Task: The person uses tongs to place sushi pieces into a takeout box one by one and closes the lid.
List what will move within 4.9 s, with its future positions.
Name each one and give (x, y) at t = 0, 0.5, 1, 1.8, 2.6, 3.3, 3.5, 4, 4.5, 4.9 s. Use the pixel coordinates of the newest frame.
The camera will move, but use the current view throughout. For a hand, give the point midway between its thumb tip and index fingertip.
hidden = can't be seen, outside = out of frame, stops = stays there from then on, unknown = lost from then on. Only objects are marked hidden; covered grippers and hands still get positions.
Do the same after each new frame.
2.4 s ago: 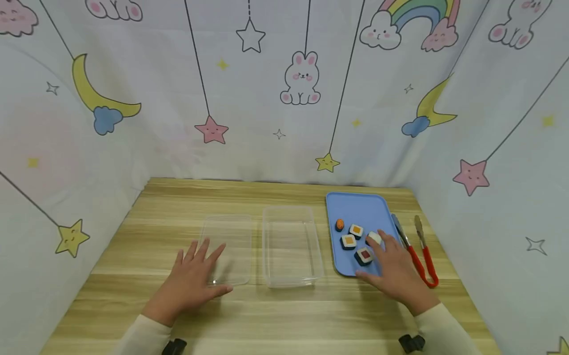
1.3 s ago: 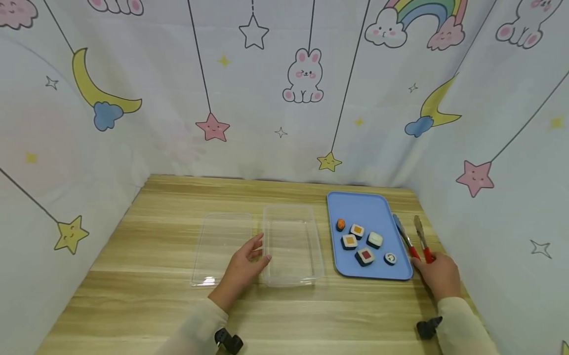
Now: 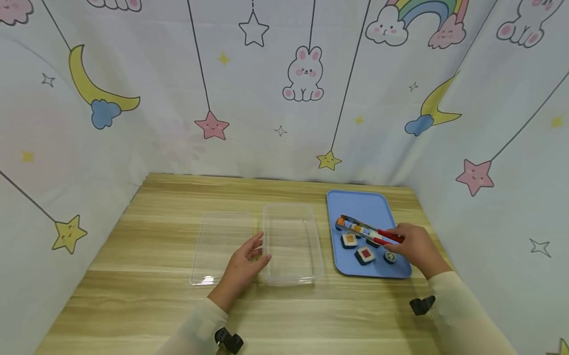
red-handled metal tongs: (376, 235) (376, 227) (338, 217) (306, 224) (370, 219) (397, 240) (397, 241) (396, 241) (387, 226) (353, 221)
small orange roe sushi: (340, 223) (338, 212) (297, 207) (273, 225) stops
square sushi with orange center: (357, 230) (357, 230) (357, 230) (357, 230) (357, 230) (357, 230) (357, 230) (357, 228) (345, 211) (310, 212)
right hand: (377, 239) (378, 232) (341, 221) (309, 227) (372, 225) (397, 243) (399, 244) (397, 245) (389, 231) (357, 225)

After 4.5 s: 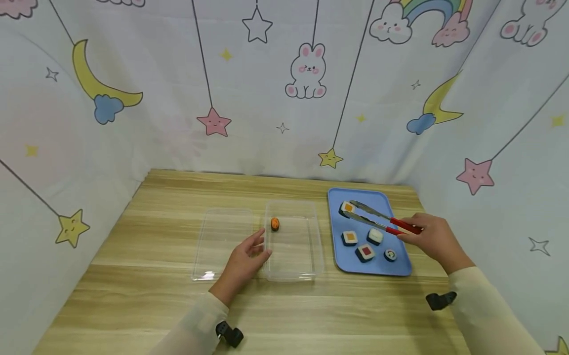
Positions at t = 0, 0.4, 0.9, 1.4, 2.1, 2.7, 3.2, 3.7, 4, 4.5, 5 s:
red-handled metal tongs: (389, 224) (355, 218) (325, 219) (321, 217) (368, 216) (412, 250) (413, 252) (406, 235) (380, 221) (324, 226) (310, 232)
square sushi with orange center: (347, 209) (311, 209) (290, 221) stops
white-topped square sushi: (375, 237) (375, 237) (375, 237) (375, 237) (375, 237) (375, 237) (377, 236) (369, 217) (342, 206) (286, 223) (276, 236)
right hand: (390, 228) (358, 222) (327, 222) (323, 220) (370, 220) (413, 255) (414, 257) (407, 240) (383, 225) (327, 230) (312, 234)

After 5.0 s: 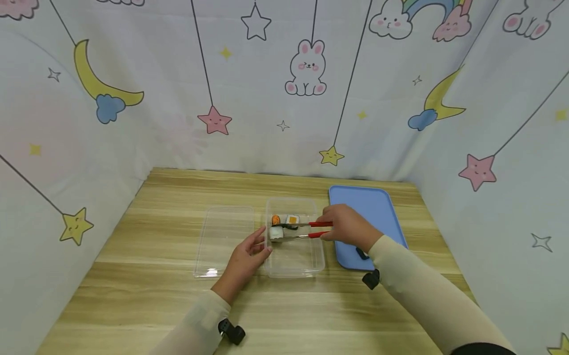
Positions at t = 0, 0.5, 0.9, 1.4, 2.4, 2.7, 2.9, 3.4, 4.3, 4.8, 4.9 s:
red-handled metal tongs: (310, 230) (313, 227) (359, 214) (428, 255) (432, 249) (406, 228) (380, 222) (333, 224) (349, 216) (405, 254) (406, 260)
small round sushi roll: (391, 252) (391, 252) (391, 252) (391, 252) (384, 231) (360, 213) (332, 212) (293, 229) stops
right hand: (313, 232) (316, 228) (363, 218) (431, 259) (434, 254) (410, 232) (383, 225) (335, 225) (352, 220) (406, 258) (407, 263)

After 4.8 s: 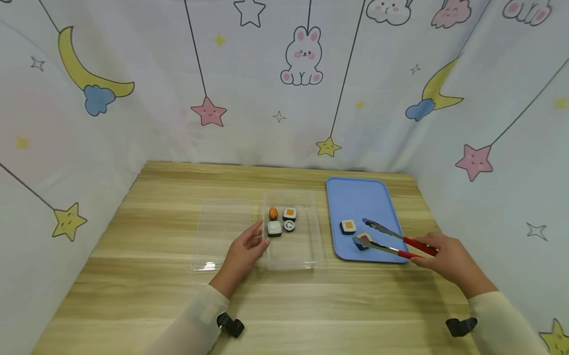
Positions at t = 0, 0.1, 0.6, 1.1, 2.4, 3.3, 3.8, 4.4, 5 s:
red-handled metal tongs: (402, 246) (402, 252) (401, 255) (400, 238) (309, 239) (371, 225) (387, 242) (388, 242) (373, 222)
square sushi with red center: (363, 241) (363, 241) (363, 241) (362, 222) (276, 247) stops
square sushi with orange center: (348, 227) (348, 227) (348, 227) (348, 227) (348, 227) (348, 227) (348, 227) (348, 226) (330, 206)
right hand: (403, 249) (403, 254) (402, 258) (403, 242) (312, 240) (373, 229) (389, 246) (389, 246) (377, 227)

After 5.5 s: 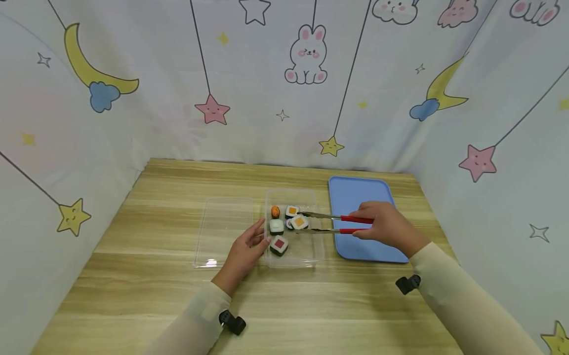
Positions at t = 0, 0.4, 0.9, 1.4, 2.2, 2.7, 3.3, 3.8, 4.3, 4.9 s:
red-handled metal tongs: (341, 225) (330, 224) (326, 226) (371, 210) (426, 237) stops
square sushi with orange center: (299, 223) (293, 232) (294, 237) stops
left hand: (264, 227) (264, 227) (264, 226) (264, 227) (265, 226) (265, 225) (214, 214) (211, 218) (211, 219) (203, 212)
right hand: (344, 227) (333, 226) (330, 229) (371, 216) (417, 244) (417, 243) (329, 207) (229, 227) (229, 232) (231, 223)

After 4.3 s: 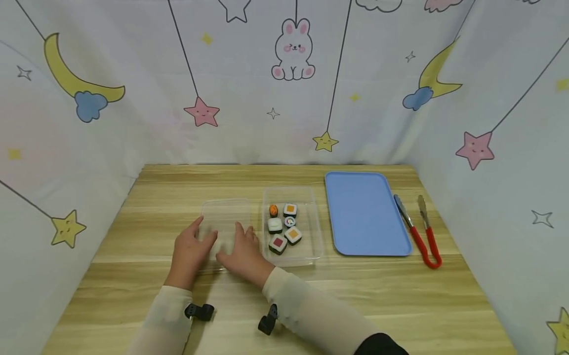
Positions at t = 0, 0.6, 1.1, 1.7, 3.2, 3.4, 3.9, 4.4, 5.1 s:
clear plastic lid: (223, 234) (220, 229) (217, 214) (222, 201) (266, 178) (268, 171) (276, 183) (275, 200) (282, 206)
left hand: (206, 222) (197, 216) (193, 206) (194, 194) (234, 182) (237, 184) (236, 186) (241, 189) (251, 196)
right hand: (225, 234) (225, 225) (231, 211) (244, 200) (290, 178) (292, 182) (295, 188) (298, 194) (308, 196)

